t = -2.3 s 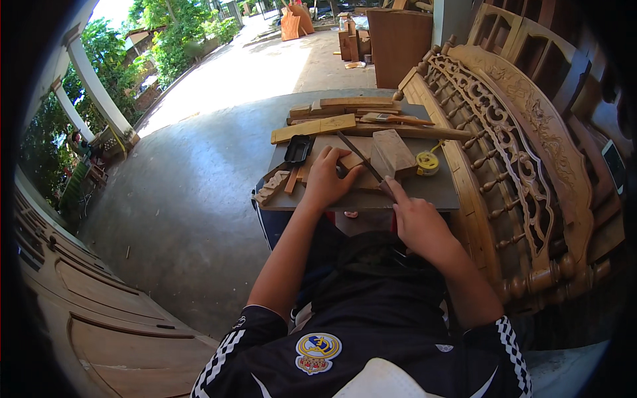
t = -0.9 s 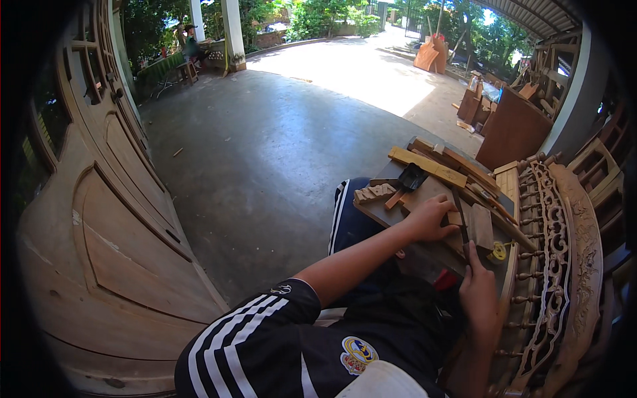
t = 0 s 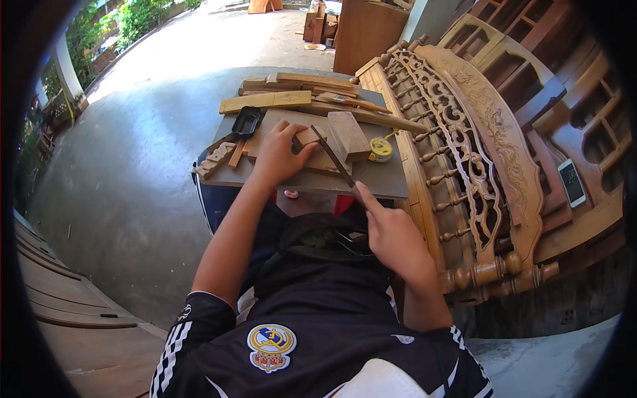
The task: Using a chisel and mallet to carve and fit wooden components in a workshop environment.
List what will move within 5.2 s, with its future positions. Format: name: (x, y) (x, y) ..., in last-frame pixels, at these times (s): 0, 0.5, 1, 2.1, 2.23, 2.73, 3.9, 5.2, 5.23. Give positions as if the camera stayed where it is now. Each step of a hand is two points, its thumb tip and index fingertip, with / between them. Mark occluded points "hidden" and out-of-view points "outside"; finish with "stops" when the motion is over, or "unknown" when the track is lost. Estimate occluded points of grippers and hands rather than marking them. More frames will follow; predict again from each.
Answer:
metal file with dark brown handle: (343, 171) (323, 145) (324, 143) (330, 150) (329, 152) (326, 144) (354, 170) (333, 142) (333, 140)
small light wooden block: (308, 136) (306, 139) (307, 140) (304, 134) (305, 135) (307, 137) (316, 135) (324, 139) (324, 139)
left hand: (313, 146)/(304, 129) (312, 150)/(303, 133) (313, 149)/(304, 132) (313, 145)/(301, 129) (311, 145)/(298, 128) (315, 146)/(303, 127) (321, 146)/(310, 129) (330, 151)/(320, 133) (331, 152)/(321, 133)
right hand: (371, 216)/(360, 183) (350, 191)/(341, 157) (340, 193)/(341, 156) (360, 196)/(350, 166) (354, 190)/(342, 160) (350, 182)/(340, 153) (388, 207)/(371, 176) (372, 188)/(357, 157) (368, 183)/(353, 153)

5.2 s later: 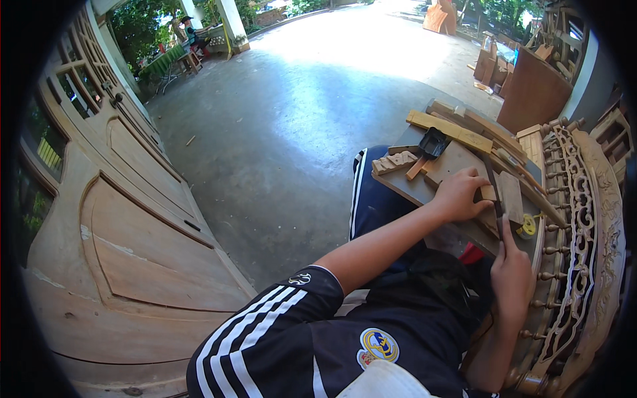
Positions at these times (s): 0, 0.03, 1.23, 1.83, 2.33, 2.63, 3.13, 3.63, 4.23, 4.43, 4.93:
metal file with dark brown handle: (497, 200) (497, 198) (494, 198) (496, 206) (495, 202) (502, 243) (499, 236) (496, 215) (496, 224) (502, 236) (499, 240)
small light wooden block: (488, 192) (488, 192) (482, 189) (480, 183) (477, 177) (478, 182) (480, 185) (480, 182) stops
left hand: (489, 205)/(487, 185) (489, 207)/(488, 186) (483, 201)/(482, 181) (481, 195)/(479, 177) (481, 191)/(478, 171) (481, 192)/(477, 170) (482, 195)/(479, 173) (483, 195)/(478, 172) (479, 190)/(474, 167) stops
right hand: (506, 258)/(508, 224) (505, 251)/(507, 218) (496, 248)/(499, 213) (494, 256)/(500, 223) (493, 248)/(503, 217) (501, 297)/(505, 265) (497, 285)/(503, 254) (495, 265)/(503, 234) (496, 273)/(500, 244) (500, 290)/(506, 258) (495, 293)/(499, 264)

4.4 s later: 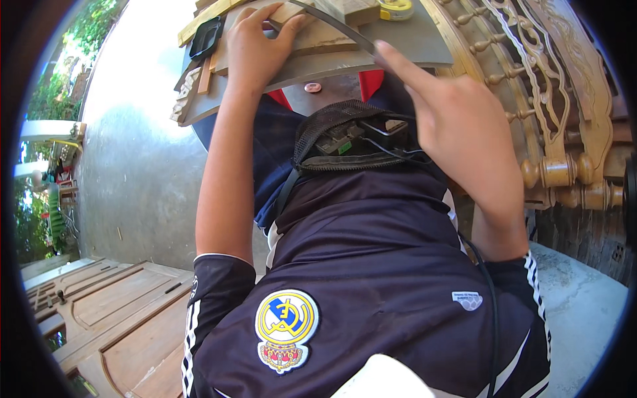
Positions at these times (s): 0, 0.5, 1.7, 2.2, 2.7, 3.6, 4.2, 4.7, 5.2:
metal file with dark brown handle: (358, 39) (360, 46) (361, 40) (362, 46) (346, 36) (311, 9) (311, 8) (312, 15) (303, 13)
left hand: (301, 21)/(277, 7) (295, 18)/(274, 5) (297, 18)/(273, 4) (292, 14)/(272, 3) (299, 18)/(277, 5) (299, 16)/(277, 0) (299, 18)/(281, 8) (288, 20)/(273, 9) (289, 16)/(276, 7)
right hand: (421, 100)/(393, 58) (419, 108)/(389, 71) (419, 99)/(386, 55) (412, 105)/(385, 62) (390, 105)/(376, 56) (360, 38)/(335, 12) (365, 30)/(338, 11) (365, 36)/(334, 15) (361, 39)/(321, 10)

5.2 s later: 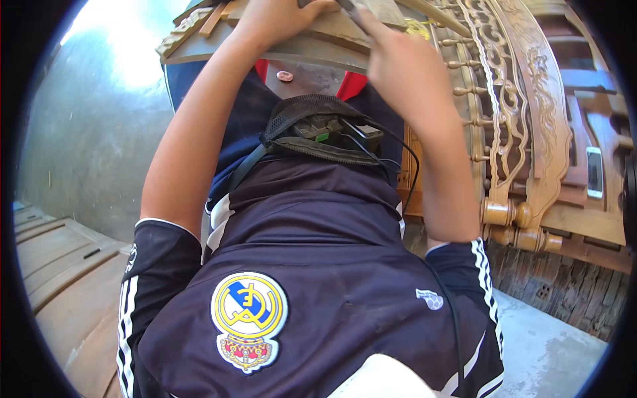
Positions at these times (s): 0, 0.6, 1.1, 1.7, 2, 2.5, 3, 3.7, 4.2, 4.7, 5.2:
metal file with dark brown handle: (347, 6) (350, 3) (383, 26) (367, 26) (370, 30) (372, 35) (374, 35) (366, 33) stops
small light wooden block: outside (338, 4) outside (338, 2) (341, 5) (339, 7) (340, 5) (330, 5) stops
left hand: (327, 2)/outside (347, 21)/(332, 2) (348, 16)/outside (342, 19)/outside (345, 22)/outside (343, 24)/outside (345, 23)/outside (336, 19)/outside (335, 19)/outside stops
right hand: (383, 52)/(363, 12) (389, 43)/(369, 13) (420, 73)/(403, 35) (404, 84)/(396, 45) (400, 92)/(397, 55) (401, 83)/(407, 62) (397, 87)/(403, 82) (396, 74)/(400, 78) (400, 72)/(405, 77) (394, 73)/(398, 67) (393, 77)/(397, 64)

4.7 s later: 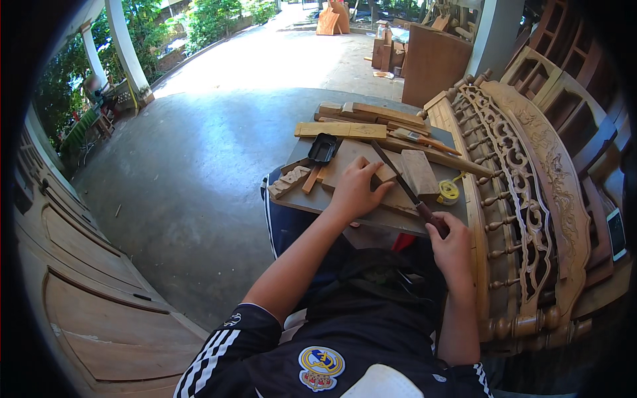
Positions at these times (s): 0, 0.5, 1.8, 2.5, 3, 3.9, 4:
small light wooden block: (385, 173) (386, 174) hidden (398, 141) (393, 148) (383, 162) hidden
left hand: (389, 185)/(380, 164) (391, 186)/(381, 166) (399, 176)/(390, 158) (401, 169)/(395, 151) (396, 173)/(390, 160) (389, 177)/(379, 157) unknown
right hand: (430, 225)/(434, 220) (430, 228)/(433, 217) (432, 236)/(425, 206) (427, 239)/(426, 202) (426, 239)/(427, 204) (419, 224)/(417, 200) (427, 234)/(425, 209)

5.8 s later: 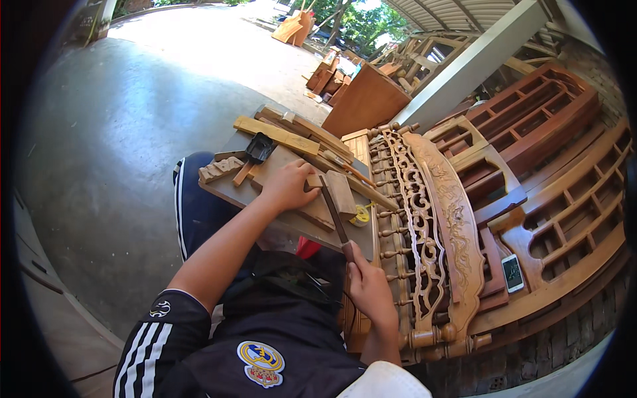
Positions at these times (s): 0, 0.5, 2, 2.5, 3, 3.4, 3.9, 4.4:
metal file with dark brown handle: (339, 228) (327, 209) (343, 224) (344, 232) (342, 218) (338, 202) (332, 195) (333, 222)
small light wooden block: (314, 181) (308, 178) (318, 177) (323, 186) (331, 195) (328, 190) (325, 192) (314, 183)
left hand: (315, 191)/(308, 174) (308, 187)/(304, 170) (319, 189)/(313, 175) (320, 197)/(320, 180) (328, 207)/(325, 190) (326, 204)/(322, 185) (326, 206)/(318, 187) (318, 194)/(310, 176)
right hand: (352, 265)/(351, 241) (336, 243)/(337, 222) (359, 258)/(357, 236) (357, 263)/(355, 241) (352, 254)/(353, 230) (344, 236)/(345, 214) (338, 222)/(341, 203) (343, 248)/(344, 227)

